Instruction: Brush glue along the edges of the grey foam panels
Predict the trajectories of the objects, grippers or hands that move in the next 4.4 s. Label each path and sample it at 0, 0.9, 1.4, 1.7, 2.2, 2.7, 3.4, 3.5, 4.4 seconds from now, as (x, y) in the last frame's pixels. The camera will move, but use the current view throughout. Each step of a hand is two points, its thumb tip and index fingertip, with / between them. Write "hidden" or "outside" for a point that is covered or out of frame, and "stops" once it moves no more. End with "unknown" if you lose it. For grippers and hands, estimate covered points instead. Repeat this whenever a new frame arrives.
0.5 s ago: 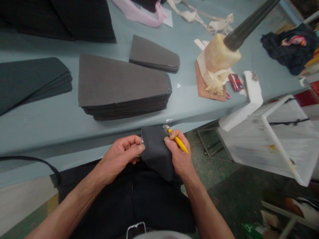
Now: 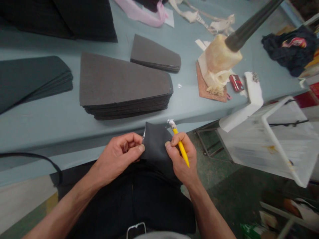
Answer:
yellow-handled glue brush: (180, 144) (189, 149) (191, 146) (192, 146) (193, 147) (191, 147) (193, 146) (194, 146) (199, 142)
dark grey panel with red-brown backing: (158, 147) (170, 158) (166, 157) (164, 160) (165, 160) (166, 162) (165, 161) (166, 161) (170, 157)
left hand: (148, 147)/(142, 151) (166, 156)/(156, 162) (154, 150)/(152, 155) (156, 153)/(157, 156) (156, 152)/(156, 156) (154, 150)/(154, 157) (146, 143)/(145, 151) (146, 145)/(146, 148) (161, 155)/(161, 154)
right hand: (166, 143)/(172, 149) (165, 154)/(181, 147) (167, 144)/(180, 141) (166, 144)/(179, 142) (169, 142)/(180, 143) (168, 142)/(179, 144) (170, 141)/(180, 143) (172, 140)/(182, 142) (179, 135)/(187, 138)

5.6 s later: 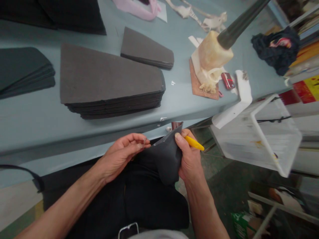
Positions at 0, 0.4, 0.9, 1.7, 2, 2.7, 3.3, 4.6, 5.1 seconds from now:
yellow-handled glue brush: (192, 142) (191, 142) (191, 142) (188, 144) (183, 144) (154, 147) (158, 149) (200, 142) (214, 144)
dark grey panel with red-brown backing: (165, 157) (165, 156) (165, 155) (164, 155) (160, 154) (142, 156) (141, 154) (176, 144) (184, 147)
clear tape strip: hidden (145, 139) (142, 129) (148, 138) hidden hidden hidden hidden (160, 125)
left hand: (148, 144)/(144, 140) (146, 138)/(141, 138) (144, 132)/(142, 128) (153, 138)/(149, 138) (153, 137)/(149, 139) (148, 140)/(145, 143) (147, 141)/(142, 141) (174, 127)/(165, 136) (160, 123)/(157, 119)
right hand: (175, 133)/(182, 140) (174, 132)/(180, 139) (174, 133)/(179, 141) (171, 135)/(176, 143) (167, 137)/(173, 143) (143, 152)/(148, 152) (142, 152)/(147, 154) (188, 138)/(192, 142) (198, 138)/(203, 144)

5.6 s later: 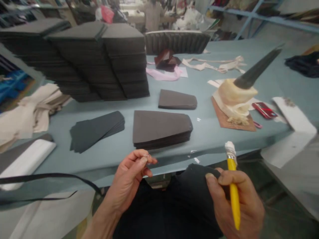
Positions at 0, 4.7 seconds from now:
left hand: (149, 157)/(145, 156) (42, 176)/(55, 180)

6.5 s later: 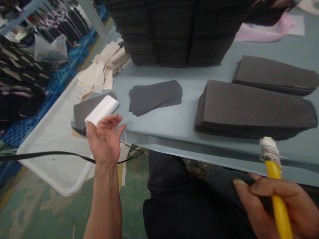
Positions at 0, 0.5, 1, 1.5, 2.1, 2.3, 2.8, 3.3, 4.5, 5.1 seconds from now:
yellow-handled glue brush: hidden (255, 182) (213, 182) (178, 169) (183, 172) (187, 173) (184, 164) (179, 163) (174, 170) (174, 174)
dark grey panel with red-brown backing: hidden (213, 186) (175, 191) (158, 184) (161, 186) (161, 185) (162, 179) (162, 184) (161, 191) (159, 195)
clear tape strip: (123, 133) (120, 127) (145, 149) (154, 168) (153, 163) (156, 161) (161, 157) (154, 152) hidden hidden
left hand: (86, 118)/(111, 119) (74, 123)/(90, 121) (95, 125)/(110, 132) (107, 132)/(125, 146) (125, 141)/(136, 142) (132, 139)/(138, 140) (152, 156)/(152, 154) (139, 149)/(143, 150) (121, 130)/(122, 129) (123, 128)/(128, 129)

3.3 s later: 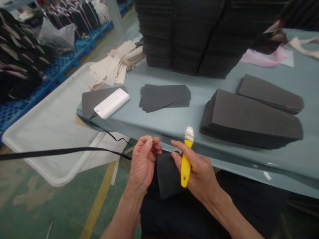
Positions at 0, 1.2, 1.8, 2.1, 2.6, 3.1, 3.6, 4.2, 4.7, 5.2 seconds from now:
yellow-handled glue brush: (187, 157) (181, 164) (180, 167) (183, 169) (185, 170) (195, 177) (267, 196) outside outside outside
dark grey panel with red-brown backing: (169, 175) (167, 181) (166, 185) (167, 186) (170, 185) (176, 186) (234, 190) (308, 196) (297, 187) (288, 194)
left hand: (153, 139)/(152, 143) (126, 124)/(126, 123) (127, 122)/(131, 124) (127, 123)/(130, 124) (128, 120)/(128, 120) (130, 125)/(129, 128) (207, 138)/(195, 148) outside/(280, 201) (305, 187)/(267, 181) (289, 191)/(266, 192)
right hand: (174, 152)/(169, 145) (168, 161)/(163, 157) (166, 164)/(161, 162) (168, 166)/(163, 163) (171, 166)/(165, 164) (178, 172)/(172, 171) unknown

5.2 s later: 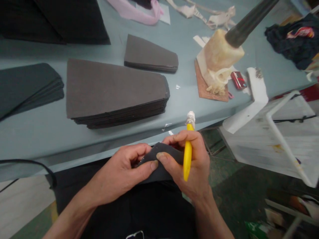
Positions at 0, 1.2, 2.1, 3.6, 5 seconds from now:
yellow-handled glue brush: (188, 146) (192, 141) (200, 145) (177, 163) (186, 170)
dark grey panel with red-brown backing: (159, 166) (153, 170) (145, 173) (146, 178) (139, 176)
left hand: (160, 162)/(152, 170) (152, 154)/(141, 167) (144, 166)/(142, 174) (154, 170)/(149, 181) (127, 185)/(128, 196)
right hand: (161, 150)/(171, 145) (173, 138)/(179, 142) (180, 141)/(184, 145) (151, 164)/(159, 169) (153, 179)/(165, 179)

